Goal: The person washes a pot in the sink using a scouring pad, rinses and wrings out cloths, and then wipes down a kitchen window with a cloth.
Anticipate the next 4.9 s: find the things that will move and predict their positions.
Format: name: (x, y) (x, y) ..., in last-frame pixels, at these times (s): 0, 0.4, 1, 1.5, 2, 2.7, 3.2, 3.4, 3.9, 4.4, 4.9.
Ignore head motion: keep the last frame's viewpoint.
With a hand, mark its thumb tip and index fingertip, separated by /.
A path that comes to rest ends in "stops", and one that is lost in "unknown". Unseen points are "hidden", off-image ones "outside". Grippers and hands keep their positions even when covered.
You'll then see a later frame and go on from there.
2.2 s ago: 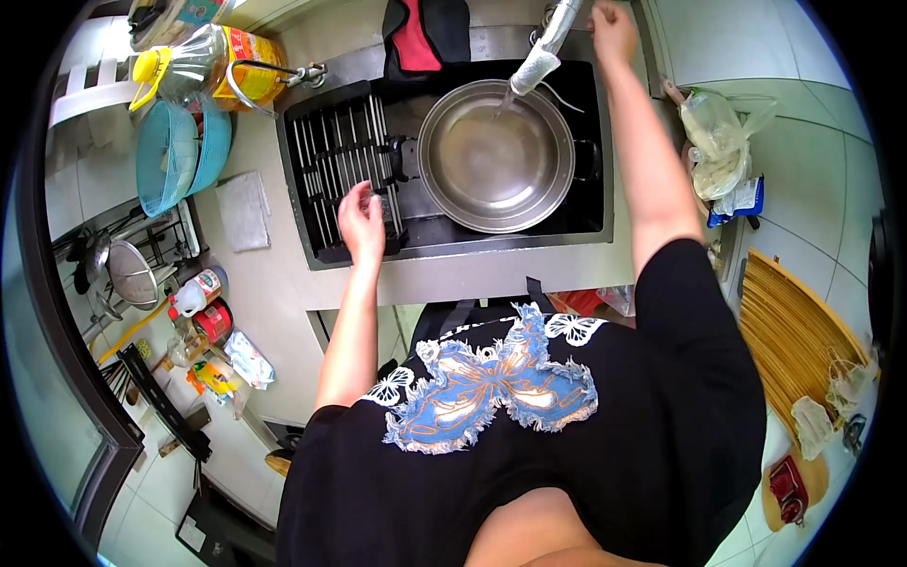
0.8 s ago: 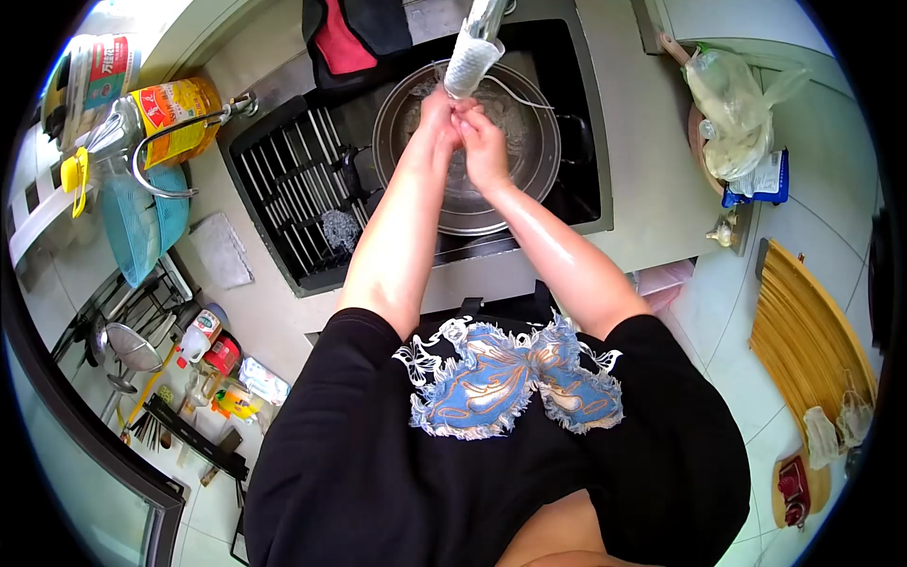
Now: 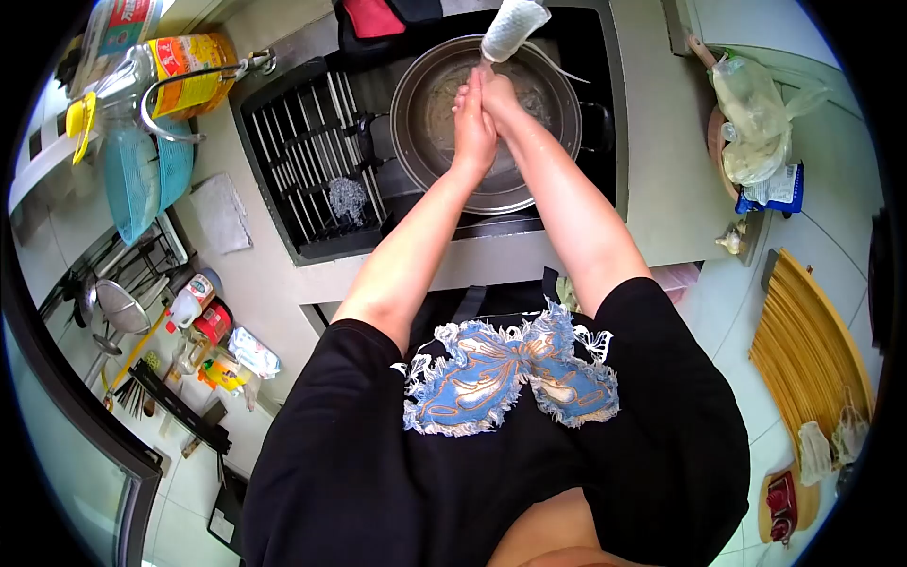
stainless steel pot with black handles: (485, 125) (485, 125) (481, 127) (476, 133) (434, 177) (411, 181) (476, 119) (484, 112) stops
steel wool scouring pad: (347, 198) (347, 198) (347, 198) (347, 198) (347, 198) (347, 198) (347, 198) (347, 198) (347, 198) (320, 162) (290, 115)
left hand: (483, 105)/(473, 71) (412, 167)/(409, 172) (419, 160)/(417, 171) (379, 127)/(386, 137) (378, 49)/(351, 81) (306, 96)/(290, 134) (381, 141)/(386, 148) (403, 144)/(403, 152) (379, 187)/(372, 187) (323, 183)/(313, 185) (338, 74)/(318, 65)
right hand: (478, 66)/(459, 78) (560, 117)/(554, 84) (595, 104)/(590, 89) (589, 103)/(572, 98) (538, 159)/(518, 153) (523, 176)/(501, 167) (591, 130)/(573, 121) (590, 114)/(576, 106) (607, 129)/(610, 95) (565, 175)/(557, 150) (556, 187)/(546, 163)

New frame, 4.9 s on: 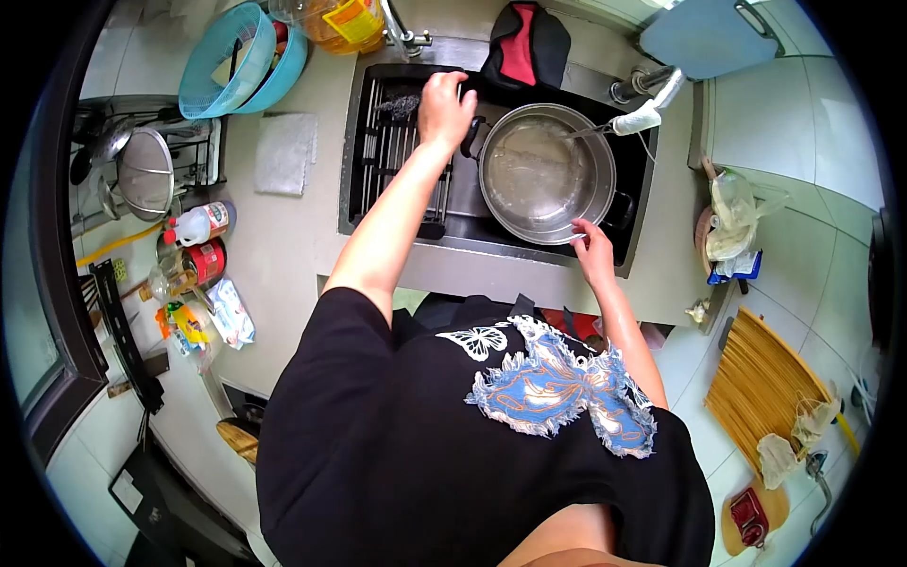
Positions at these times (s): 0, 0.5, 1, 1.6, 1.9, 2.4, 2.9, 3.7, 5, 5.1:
light gray cloth: (285, 153) (285, 153) (290, 141) (350, 114) (328, 205) (428, 258) (446, 228) (372, 127) (570, 166) (569, 165)
left hand: (468, 92)/(459, 78) (279, 154)/(255, 156) (278, 142)/(263, 133) (363, 122)/(346, 92) (338, 218)/(345, 188) (442, 279)/(440, 250) (425, 226)/(442, 212) (350, 125)/(367, 111) (551, 179)/(559, 147) (545, 173)/(555, 146)
right hand: (580, 242)/(577, 222) (592, 258)/(587, 241) (574, 243)/(564, 232) (560, 267)/(552, 259) (557, 267)/(549, 259) (553, 270)/(545, 264) (540, 249)/(533, 231) (528, 231)/(529, 213) (555, 192)/(573, 165) (553, 179)/(567, 156)

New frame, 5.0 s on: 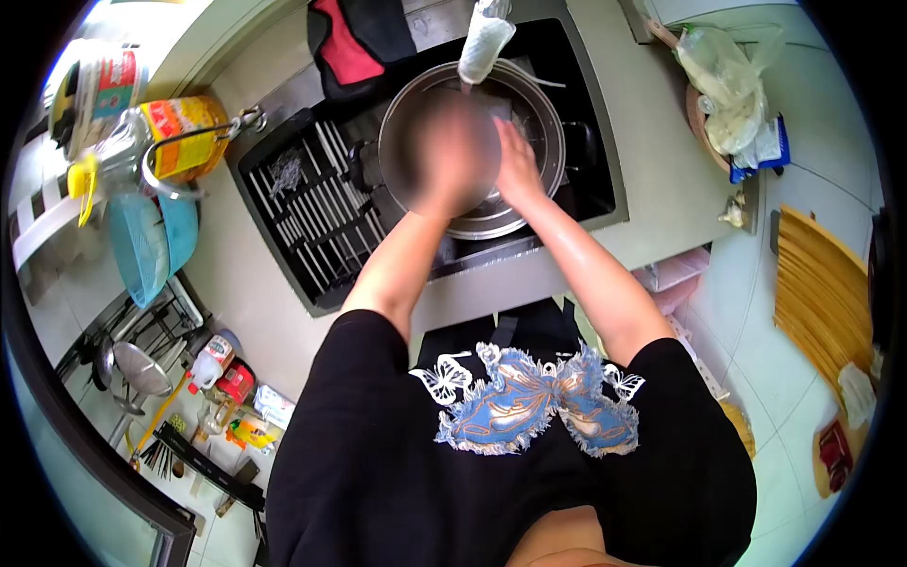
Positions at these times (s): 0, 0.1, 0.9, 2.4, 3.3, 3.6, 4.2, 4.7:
light gray cloth: (499, 119) (500, 115) (509, 133) (466, 186) (479, 175) (485, 181) (483, 194) (477, 177)
left hand: (483, 148)/(470, 108) (479, 139)/(470, 105) (492, 160)/(464, 129) (480, 246)/(502, 219) (484, 199)/(469, 187) (506, 221)/(487, 218) (502, 230)/(501, 227) (481, 290)/(508, 268)
right hand: (496, 160)/(499, 119) (487, 146)/(489, 110) (504, 145)/(510, 135) (483, 138)/(463, 150) (495, 107)/(479, 138) (477, 126)/(492, 153) (462, 144)/(441, 139) (498, 123)/(500, 138)

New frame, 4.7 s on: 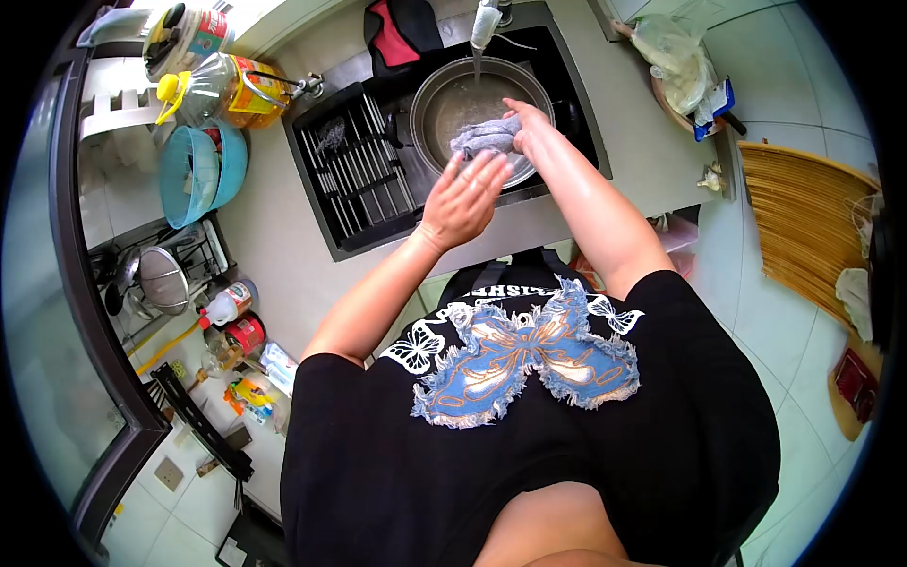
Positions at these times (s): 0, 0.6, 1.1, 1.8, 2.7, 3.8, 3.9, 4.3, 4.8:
light gray cloth: (486, 139) (489, 130) (491, 121) (487, 119) (536, 126) (506, 139) (506, 132) (449, 143) (433, 190)
left hand: (485, 190)/(504, 163) (479, 142)/(505, 145) (501, 138)/(483, 130) (502, 152)/(485, 149) (519, 169)/(505, 141) (447, 157)/(467, 132) (444, 153)/(438, 132) (406, 152)/(403, 144) (396, 169)/(403, 163)
right hand: (502, 99)/(504, 109) (461, 115)/(457, 126) (477, 69)/(474, 89) (471, 63)/(497, 86) (461, 92)/(419, 91) (520, 133)/(475, 126) (515, 133)/(469, 124) (479, 155)/(467, 123) (442, 174)/(432, 160)

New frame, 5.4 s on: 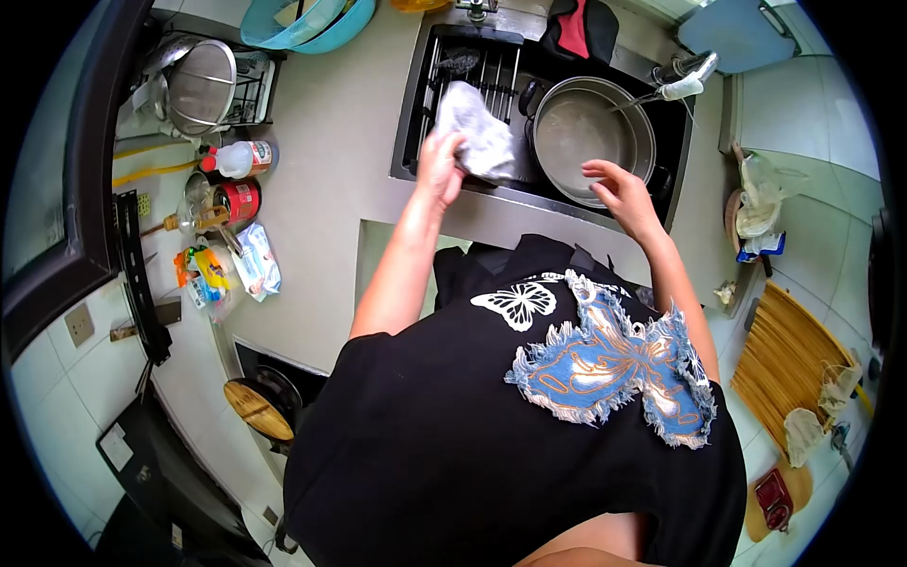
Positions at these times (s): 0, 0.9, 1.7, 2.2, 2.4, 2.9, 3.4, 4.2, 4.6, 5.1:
light gray cloth: (476, 132) (437, 74) stops
red and black cloth: (580, 31) (580, 31) (580, 31) (580, 31) (595, 26) (613, 86) (610, 168) (623, 156) (642, 131) (601, 146)
left hand: (464, 135)/(469, 122) (468, 146)/(465, 129) (451, 166)/(453, 163) (584, 75)/(610, 43) (589, 67)/(612, 41) (596, 108)/(609, 107) (610, 143)/(602, 153) (618, 127)/(623, 116) (593, 101)/(597, 91) (575, 175)/(592, 139)
right hand: (594, 191)/(586, 170) (604, 227)/(600, 212) (621, 240)/(617, 226) (622, 230)/(618, 219) (619, 248)/(615, 237) (626, 240)/(623, 228) (606, 199)/(624, 172) (635, 182)/(638, 171) (690, 155)/(689, 147) (603, 180)/(616, 142)

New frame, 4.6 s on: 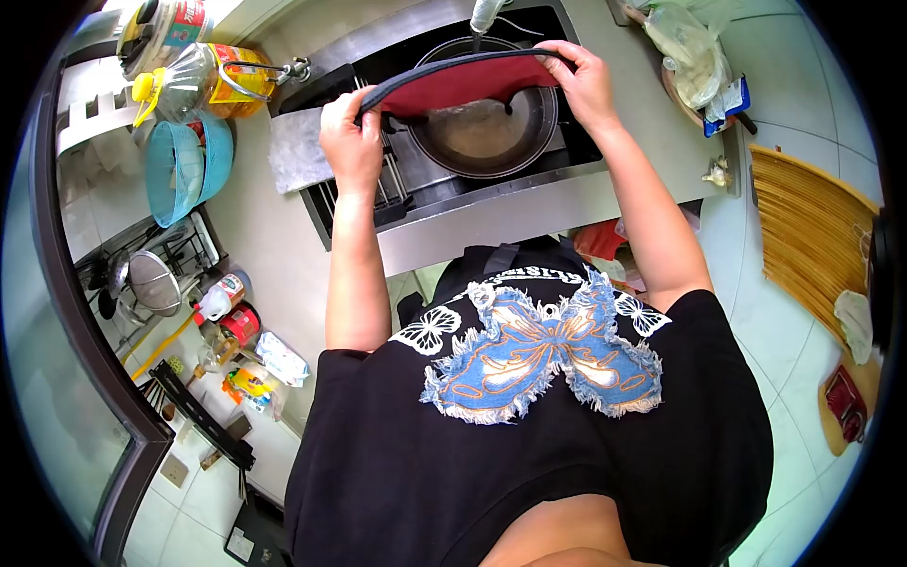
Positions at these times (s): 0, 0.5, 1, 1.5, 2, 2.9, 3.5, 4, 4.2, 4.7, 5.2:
red and black cloth: (461, 85) (479, 108) (483, 115) (479, 123) (466, 102) (482, 110) (514, 77) (490, 95) (488, 107) stops
left hand: (383, 105)/(379, 93) (475, 148)/(464, 105) (469, 138)/(470, 107) (467, 165)/(470, 161) (390, 115)/(397, 97) (476, 140)/(478, 132) (472, 123)/(471, 86) (507, 159)/(521, 146) (488, 143)/(476, 120) (454, 116)/(467, 122) (480, 139)/(513, 117)
right hand: (542, 62)/(537, 53) (504, 135)/(490, 90) (501, 140)/(489, 101) (509, 145)/(507, 143) (529, 63)/(520, 58) (483, 146)/(487, 124) (562, 58)/(551, 57) (500, 67)/(467, 86) (499, 81)/(474, 81) (506, 67)/(482, 77) (488, 83)/(466, 90)

